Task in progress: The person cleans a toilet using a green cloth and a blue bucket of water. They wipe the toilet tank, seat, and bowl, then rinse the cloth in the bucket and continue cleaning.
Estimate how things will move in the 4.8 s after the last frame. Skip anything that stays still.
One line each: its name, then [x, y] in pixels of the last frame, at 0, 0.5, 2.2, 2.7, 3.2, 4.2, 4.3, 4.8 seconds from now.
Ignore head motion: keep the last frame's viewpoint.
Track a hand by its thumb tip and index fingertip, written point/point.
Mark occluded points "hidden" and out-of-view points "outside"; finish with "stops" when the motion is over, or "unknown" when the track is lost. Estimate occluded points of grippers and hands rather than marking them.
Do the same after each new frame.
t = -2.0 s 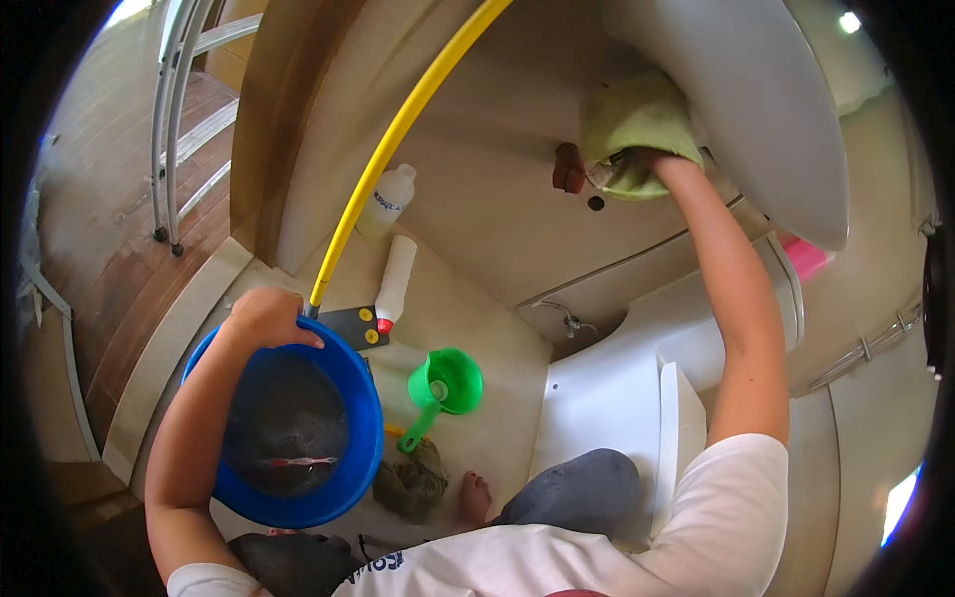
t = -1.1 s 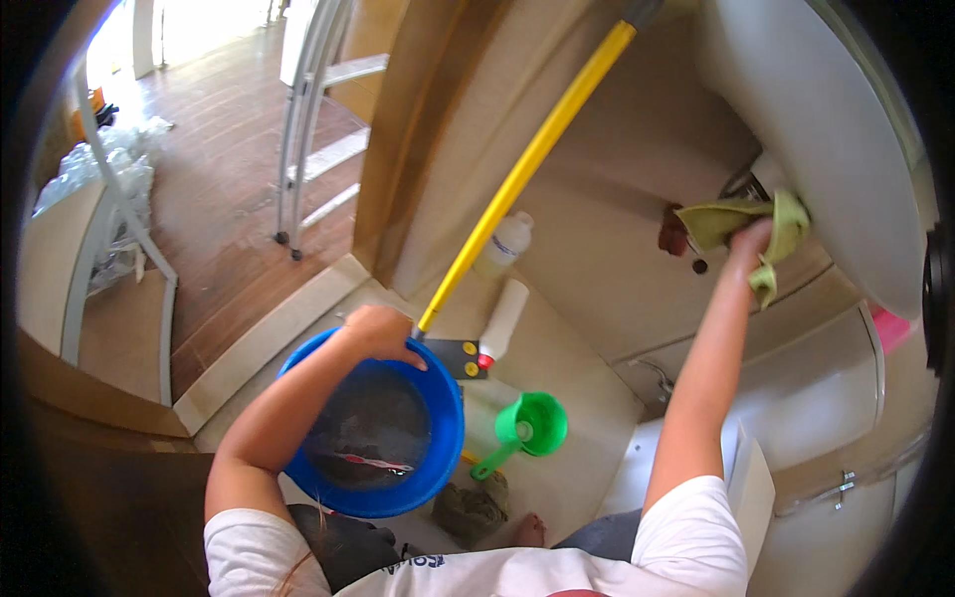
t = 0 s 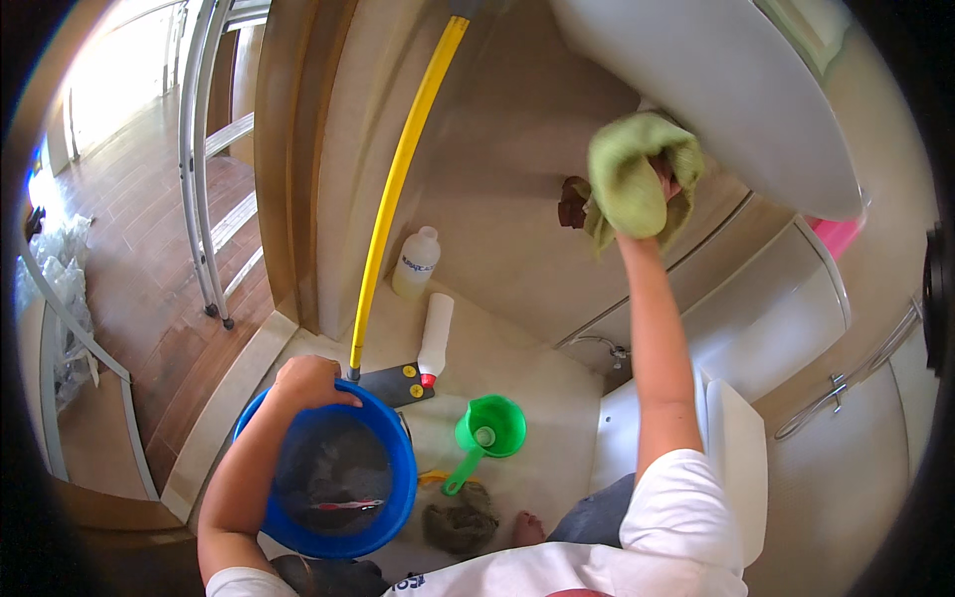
light green cloth: [639, 176] [607, 167] [614, 113] [745, 236] [414, 358] [319, 450] [311, 458] [314, 448]
left hand: [357, 407]/[332, 384] [361, 405]/[330, 386] [362, 407]/[338, 378] [360, 393]/[349, 347] [363, 432]/[356, 358] [315, 474]/[316, 451] [315, 465]/[314, 438] [273, 436]/[257, 431]
right hand: [618, 153]/[629, 132] [605, 133]/[604, 126] [642, 98]/[649, 82] [738, 219]/[750, 196] [446, 471]/[433, 448] [327, 490]/[319, 441] [326, 485]/[318, 430] [335, 435]/[326, 426]

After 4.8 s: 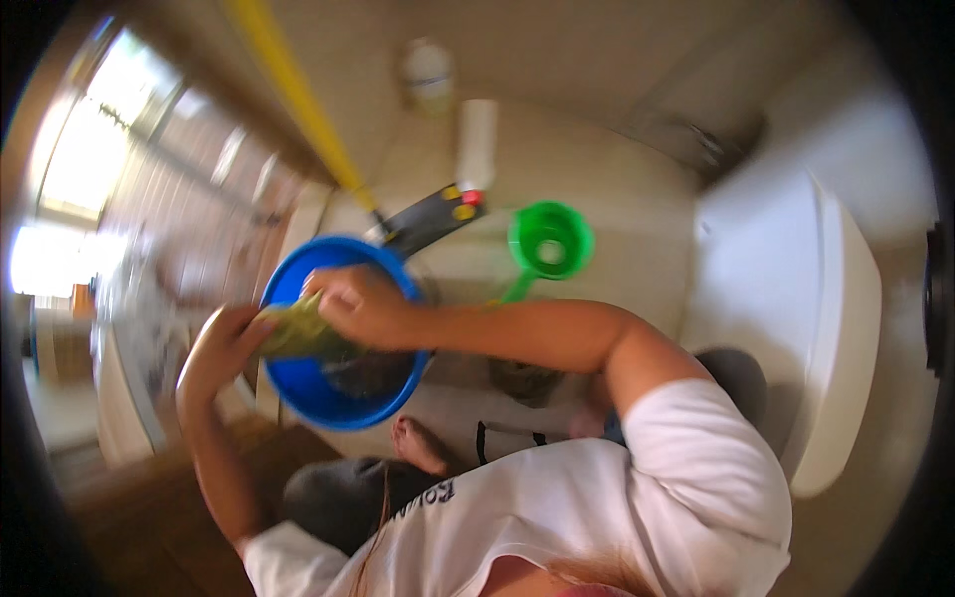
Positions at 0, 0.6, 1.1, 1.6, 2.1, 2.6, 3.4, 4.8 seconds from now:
light green cloth: [301, 330] [323, 338] [345, 347] [304, 359] [293, 391] [286, 393] hidden [828, 466]
left hand: [257, 335]/[253, 332] [419, 380]/[404, 347] [361, 346]/[335, 325] [324, 410]/[306, 352] [233, 377]/[281, 336] [226, 373]/[253, 321] [290, 374]/[307, 426] [837, 532]/[825, 458]
right hand: [312, 312]/[308, 303] [386, 320]/[393, 319] [271, 321]/[268, 324] [305, 297]/[306, 334] [298, 337]/[289, 361] [316, 316]/[309, 357] [229, 519]/[224, 511] [851, 440]/[834, 413]

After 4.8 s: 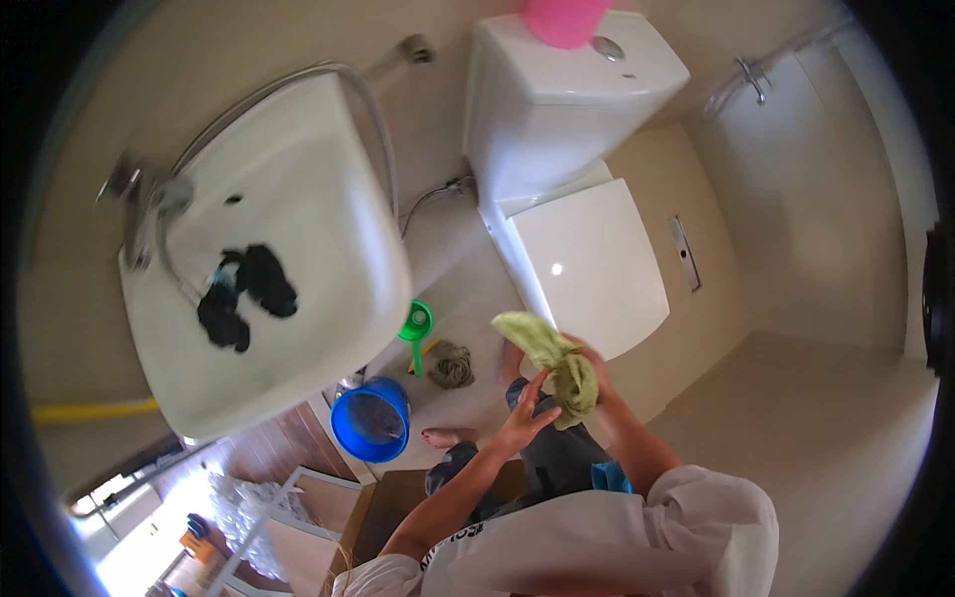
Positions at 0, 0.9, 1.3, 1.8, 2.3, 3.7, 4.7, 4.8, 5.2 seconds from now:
light green cloth: [558, 367] [555, 216] [591, 202] [601, 199] [509, 237] [600, 201] [527, 230] [523, 231] [559, 222]
left hand: [549, 406]/[536, 373] [521, 328]/[497, 309] [498, 357]/[475, 343] [485, 356]/[462, 348] [518, 341]/[498, 325] [473, 375]/[456, 364] [516, 365]/[499, 353] [520, 364]/[503, 352] [486, 382]/[466, 369]
right hand: [571, 348]/[557, 337] [557, 217]/[556, 195] [570, 189]/[579, 188] [583, 191]/[587, 192] [494, 233]/[498, 232] [593, 188]/[599, 187] [499, 230]/[503, 225] [490, 232]/[494, 229] [550, 214]/[554, 207]

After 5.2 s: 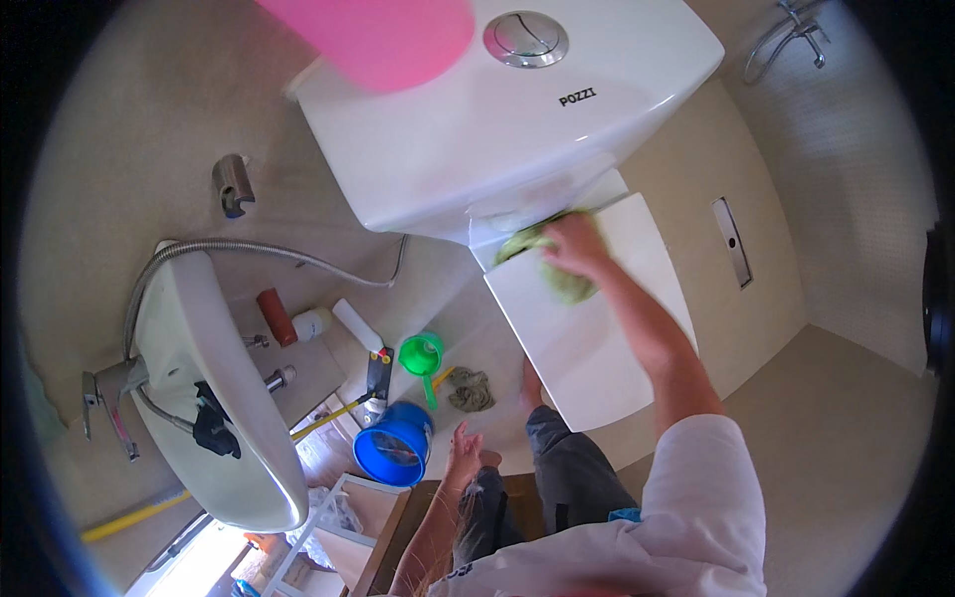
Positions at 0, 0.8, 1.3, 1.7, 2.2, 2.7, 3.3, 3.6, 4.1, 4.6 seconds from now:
light green cloth: [555, 257] [608, 210] [673, 346] [555, 263] [668, 341] [545, 436] [596, 436] [578, 436] [497, 321] [587, 192]
white toilet lid: [589, 310] [589, 310] [589, 310] [589, 310] [589, 310] [589, 310] [590, 214] [570, 168] [581, 172] [581, 172]
left hand: [482, 438]/[464, 421] [462, 434]/[447, 420] [491, 432]/[477, 416] [477, 417]/[462, 403] [541, 389]/[532, 386] [561, 395]/[563, 404] [446, 343]/[474, 341] [398, 262]/[435, 267] [366, 432]/[357, 404] [319, 474]/[322, 461]
right hand: [542, 249]/[549, 236] [619, 191]/[629, 190] [682, 320]/[699, 315] [525, 273]/[523, 241] [645, 342]/[667, 326] [571, 433]/[568, 426] [618, 438]/[609, 425] [593, 441]/[585, 425] [508, 333]/[518, 284] [603, 176]/[598, 169]

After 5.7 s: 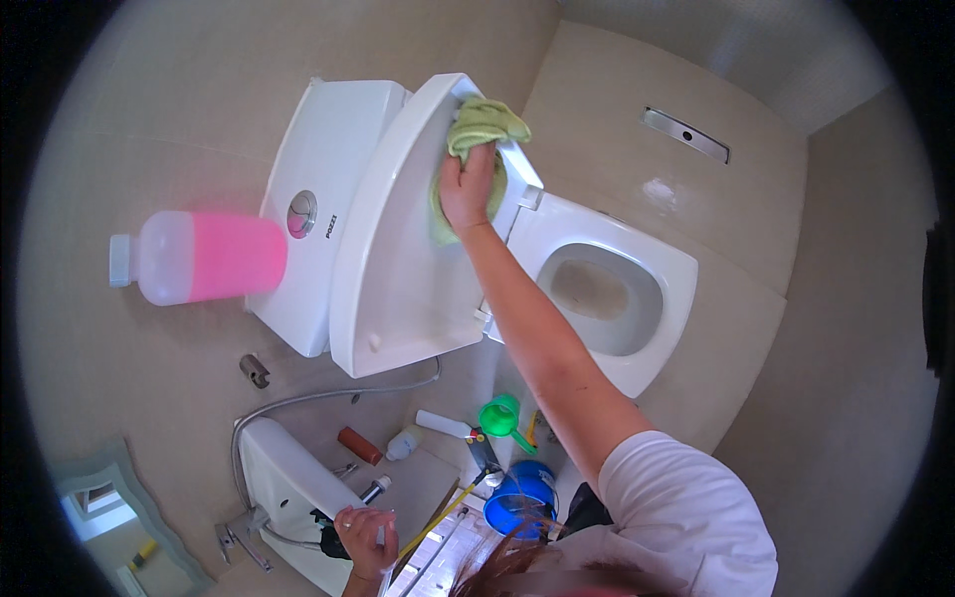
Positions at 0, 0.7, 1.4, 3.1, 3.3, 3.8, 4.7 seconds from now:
light green cloth: [477, 152] [553, 238] [569, 239] [571, 235] [563, 250] [583, 230] [567, 244]
right hand: [457, 158]/[469, 124] [532, 218]/[540, 208] [562, 209]/[559, 204] [549, 220]/[548, 211] [551, 227]/[550, 211] [552, 221]/[547, 200] [551, 237]/[556, 212]

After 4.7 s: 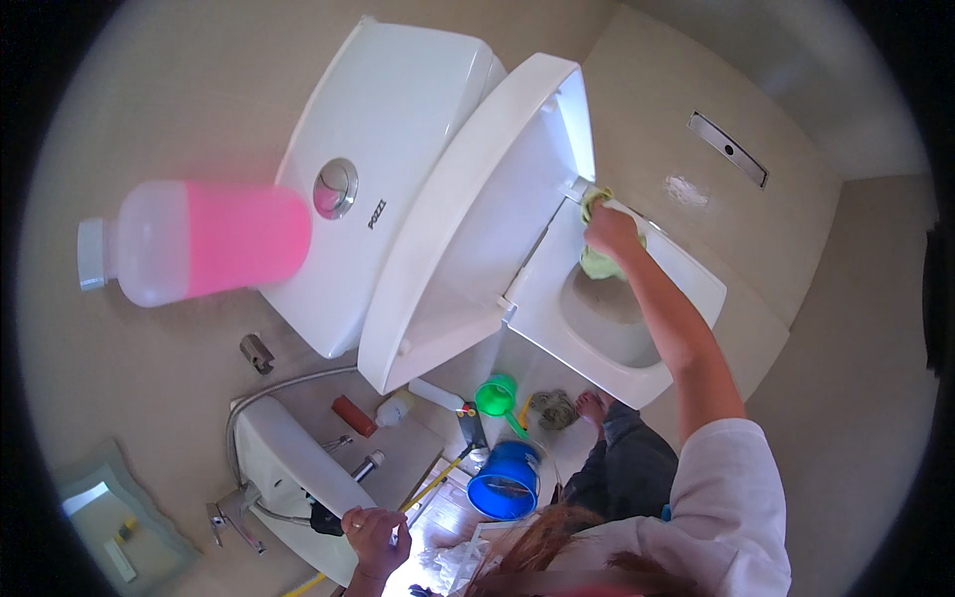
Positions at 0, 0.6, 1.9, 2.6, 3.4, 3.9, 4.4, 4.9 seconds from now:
light green cloth: [603, 242] [552, 287] [506, 344] [505, 339] [412, 411] [482, 316] [535, 298] [545, 298]
right hand: [588, 232]/[596, 206] [536, 287]/[542, 248] [497, 333]/[498, 299] [498, 330]/[496, 298] [413, 412]/[400, 395] [475, 293]/[480, 289] [509, 300]/[512, 300] [532, 273]/[531, 271]

